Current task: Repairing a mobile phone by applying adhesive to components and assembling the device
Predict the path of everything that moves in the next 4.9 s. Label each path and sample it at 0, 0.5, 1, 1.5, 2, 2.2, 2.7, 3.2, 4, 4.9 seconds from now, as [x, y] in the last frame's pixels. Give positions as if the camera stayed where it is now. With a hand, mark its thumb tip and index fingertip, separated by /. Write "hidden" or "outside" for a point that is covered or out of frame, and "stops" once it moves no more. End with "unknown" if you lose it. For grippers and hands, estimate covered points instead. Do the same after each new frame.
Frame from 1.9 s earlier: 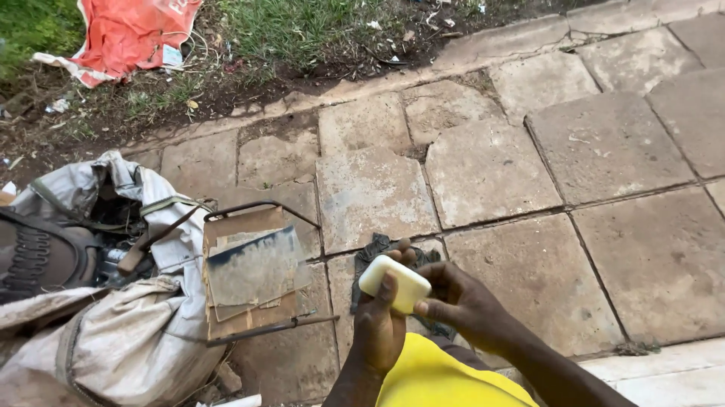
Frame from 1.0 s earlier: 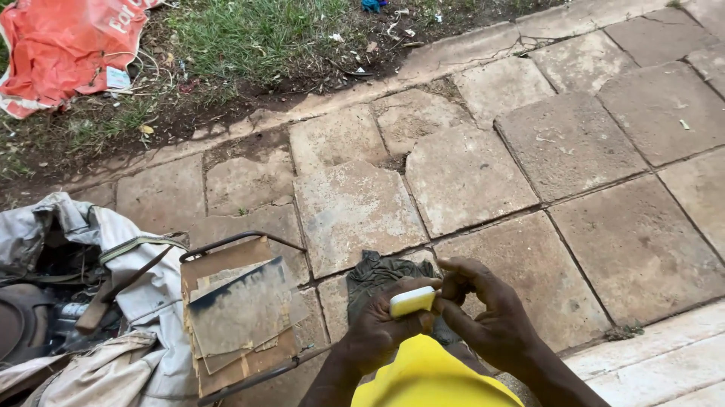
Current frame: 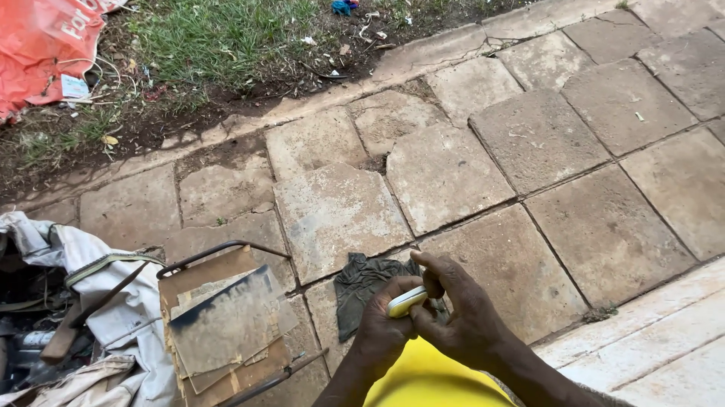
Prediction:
white phone body: [407, 300] [395, 312] [378, 325] [374, 298] [394, 329] [401, 324] [408, 315] [402, 325] stops
white back cover: [409, 305] [391, 324] [393, 357] [464, 341] [459, 323] [456, 315] hidden hidden [461, 348] [498, 327]
black phone battery: hidden hidden [378, 327] [373, 297] [391, 333] [402, 327] [409, 319] [403, 330] [408, 328] [460, 277]
left hand: [425, 322]/[430, 289] [389, 305]/[409, 309] [341, 288]/[394, 300] [345, 281]/[373, 268] [379, 298]/[401, 311] [393, 311]/[412, 292] [404, 310]/[411, 278] [389, 295]/[412, 286] [401, 304]/[414, 285] [413, 342]/[409, 278]
right hand: [417, 307]/[416, 253] [404, 315]/[396, 269] [406, 352]/[405, 352] [432, 302]/[418, 313] [421, 327]/[424, 330] [427, 309]/[424, 302] [423, 305]/[426, 297] [418, 310]/[417, 305] [423, 314]/[409, 306] [472, 271]/[469, 268]

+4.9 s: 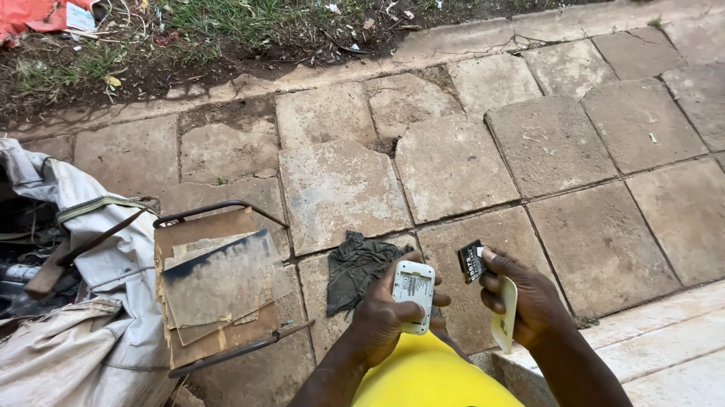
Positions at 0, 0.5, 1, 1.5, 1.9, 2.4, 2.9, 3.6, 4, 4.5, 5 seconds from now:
white back cover: [504, 314] hidden hidden hidden [481, 334] [460, 331] [465, 324] hidden hidden hidden [469, 321]
black phone battery: [472, 261] hidden hidden hidden [424, 292] [410, 300] [412, 299] [414, 302] [412, 300] [412, 299] [414, 295]
left hand: [422, 316]/[422, 255] [418, 316]/[414, 250] [418, 317]/[422, 257] [410, 283]/[422, 256] [375, 255]/[424, 253] [396, 263]/[419, 266] [407, 273]/[423, 269] [406, 273]/[417, 260] [403, 270]/[423, 271] [405, 306]/[426, 262] [407, 301]/[425, 254]
right hand: [486, 257]/[483, 254] [606, 272]/[576, 229] unknown

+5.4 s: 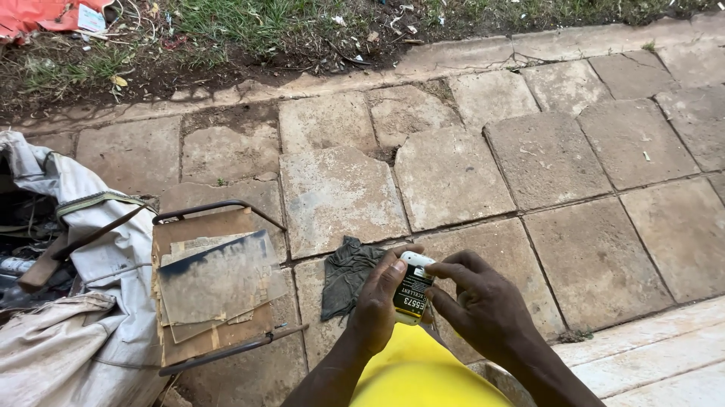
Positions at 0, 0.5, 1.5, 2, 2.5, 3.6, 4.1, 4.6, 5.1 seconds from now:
white back cover: [467, 322] [468, 328] hidden hidden hidden hidden [460, 321] [452, 297] hidden
black phone battery: [412, 292] [418, 298] [418, 301] [419, 291] [416, 295] [411, 291] [408, 287] [404, 285] [399, 297]
left hand: [403, 264]/[423, 252] [390, 260]/[426, 263] [420, 272]/[427, 264] [424, 283]/[430, 258] [411, 266]/[429, 261] [408, 262]/[421, 257] [401, 257]/[416, 250] [392, 254]/[409, 247] [381, 258]/[387, 251]
right hand: [430, 293]/[431, 272] [437, 297]/[429, 286] [432, 289]/[426, 278] [436, 289]/[434, 267] [438, 290]/[441, 288] [434, 281]/[432, 269] [430, 281]/[432, 252] [414, 294]/[418, 262] [402, 309]/[423, 272]

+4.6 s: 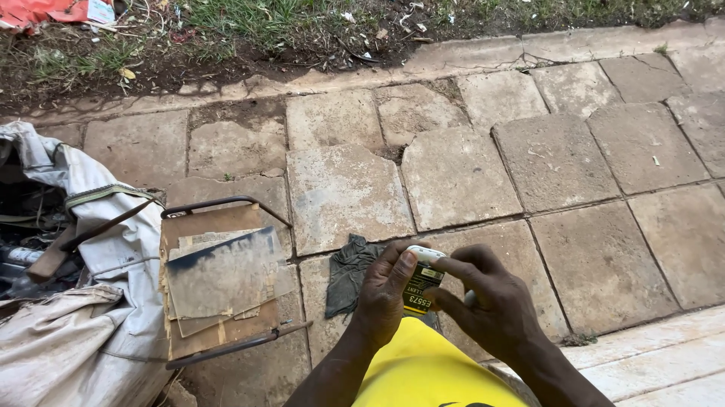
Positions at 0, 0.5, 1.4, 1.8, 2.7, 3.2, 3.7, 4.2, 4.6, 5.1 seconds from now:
white phone body: [421, 279] [413, 291] [419, 295] [420, 297] [414, 308] [421, 305] [425, 299] [425, 297] [434, 296] [433, 294]
white back cover: [470, 301] hidden hidden hidden [485, 326] [476, 333] [477, 331] [479, 329] [480, 327] [473, 314]
black phone battery: [421, 287] [413, 299] [419, 311] [419, 314] [426, 296] [424, 312] [425, 307] [425, 304] [433, 301] [433, 299]
left hand: [410, 256]/[426, 250] [396, 260]/[401, 252] [407, 266]/[419, 263] [407, 265]/[424, 268] [396, 256]/[427, 277] [424, 273]/[431, 276] [428, 274]/[433, 273] [426, 269]/[434, 274] [432, 271]/[443, 273] [437, 287]/[443, 274]
right hand: [431, 297]/[435, 265] [417, 311]/[439, 275] [428, 311]/[428, 282] [427, 309]/[431, 292] [444, 291]/[444, 286] [436, 303]/[438, 300] [446, 294]/[440, 280] [447, 290]/[441, 280] [442, 307]/[446, 266] [433, 308]/[442, 259]

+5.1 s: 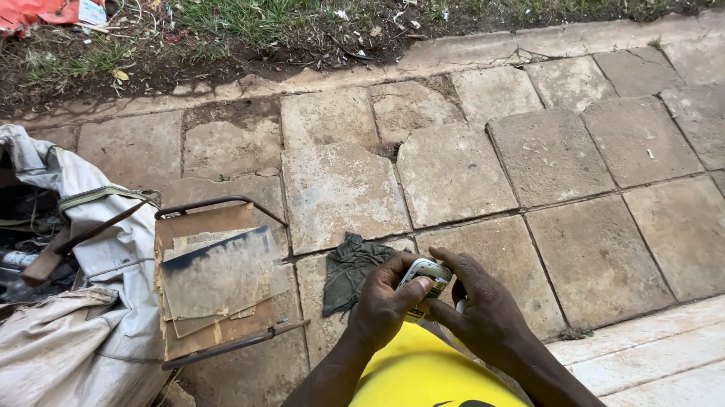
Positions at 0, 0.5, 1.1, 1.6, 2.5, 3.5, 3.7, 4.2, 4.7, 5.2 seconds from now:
white phone body: [423, 288] [429, 288] [438, 273] [409, 269] [406, 260] [386, 254] [383, 252] [383, 250] [392, 255] [407, 308]
white back cover: [462, 308] [473, 330] [463, 271] [431, 271] [408, 273] [463, 255] [468, 265] [451, 267] [466, 270] [420, 315]
black phone battery: [423, 294] [428, 292] [441, 277] [407, 274] hidden [388, 255] [384, 253] [383, 250] [392, 255] hidden
left hand: [425, 281]/[432, 269] [426, 279]/[441, 268] [457, 287]/[442, 252] [419, 276]/[419, 252] [397, 260]/[412, 235] [367, 244]/[386, 230] [363, 242]/[382, 228] [365, 243]/[383, 228] [376, 245]/[387, 233] [406, 253]/[438, 287]
right hand: [423, 302]/[432, 254] [434, 294]/[428, 256] [477, 222]/[471, 223] [443, 265]/[439, 239] [409, 277]/[424, 262] [479, 230]/[465, 223] [468, 248]/[459, 224] [463, 249]/[461, 231] [473, 254]/[462, 226] [415, 310]/[403, 311]

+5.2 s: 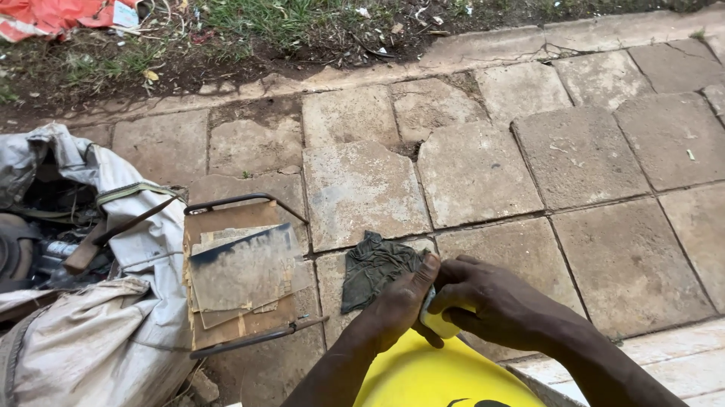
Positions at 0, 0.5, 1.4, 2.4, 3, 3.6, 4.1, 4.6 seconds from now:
white phone body: [433, 310] [462, 288] [476, 294] [452, 286] [431, 314] [418, 332] stops
white back cover: [444, 317] [465, 295] [474, 301] [447, 280] [404, 288] stops
left hand: [436, 256]/[467, 290] [446, 288]/[453, 285] [456, 308]/[463, 294] [437, 288]/[436, 271] [385, 320]/[385, 297] [359, 364]/[359, 368] [376, 375]/[374, 375] [415, 352]/[410, 346]
right hand: [443, 313]/[431, 313] [456, 310]/[462, 273] [475, 312]/[474, 301] [479, 297]/[475, 273] [493, 351]/[490, 350] [513, 370]/[506, 374] [500, 337]/[499, 342] [442, 325]/[444, 328]

